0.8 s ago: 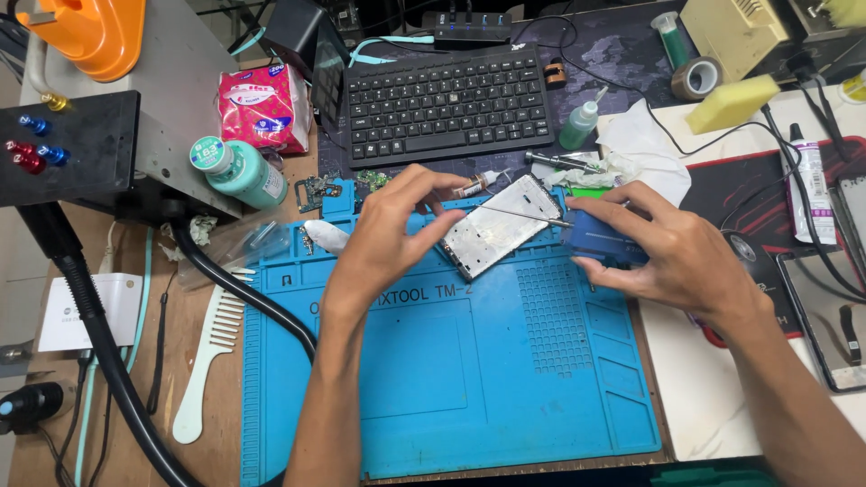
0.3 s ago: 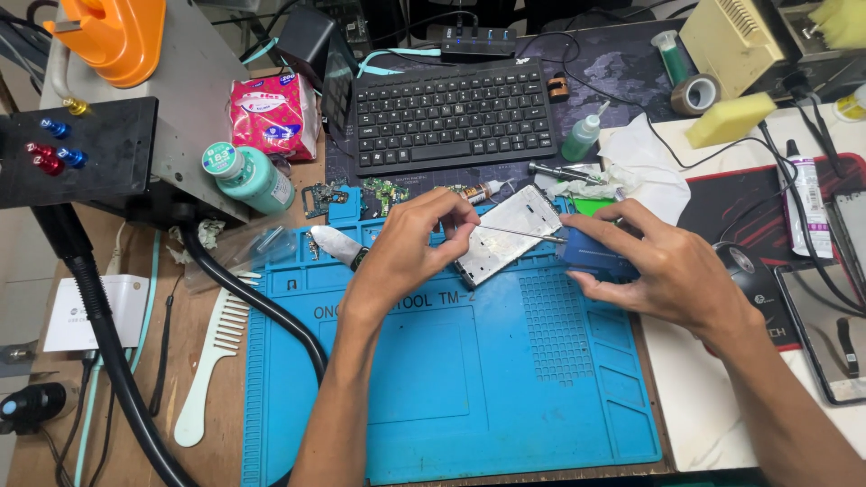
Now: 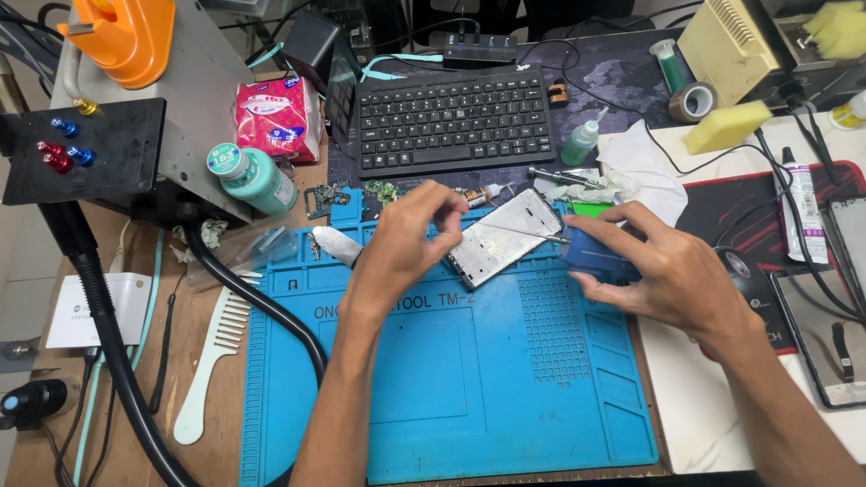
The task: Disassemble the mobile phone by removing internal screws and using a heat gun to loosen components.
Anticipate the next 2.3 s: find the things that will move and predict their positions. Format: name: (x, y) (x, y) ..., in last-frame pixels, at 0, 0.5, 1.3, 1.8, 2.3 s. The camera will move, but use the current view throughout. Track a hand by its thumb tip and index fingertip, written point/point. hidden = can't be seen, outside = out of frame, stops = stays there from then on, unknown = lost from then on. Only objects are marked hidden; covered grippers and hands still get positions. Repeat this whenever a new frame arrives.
blue rotary tool with metal rod: (593, 252) (577, 185) (592, 176) (566, 168) (590, 194)
silver phone frame: (501, 238) (505, 235) (508, 238) (463, 196) (433, 176)
left hand: (451, 218)/(464, 216) (488, 233)/(478, 204) (499, 248)/(499, 194) (461, 209)/(450, 178) (435, 186)/(416, 157)
right hand: (578, 277)/(571, 219) (535, 151)/(547, 178) (567, 128)/(547, 153) (522, 151)/(519, 155) (559, 170)/(547, 170)

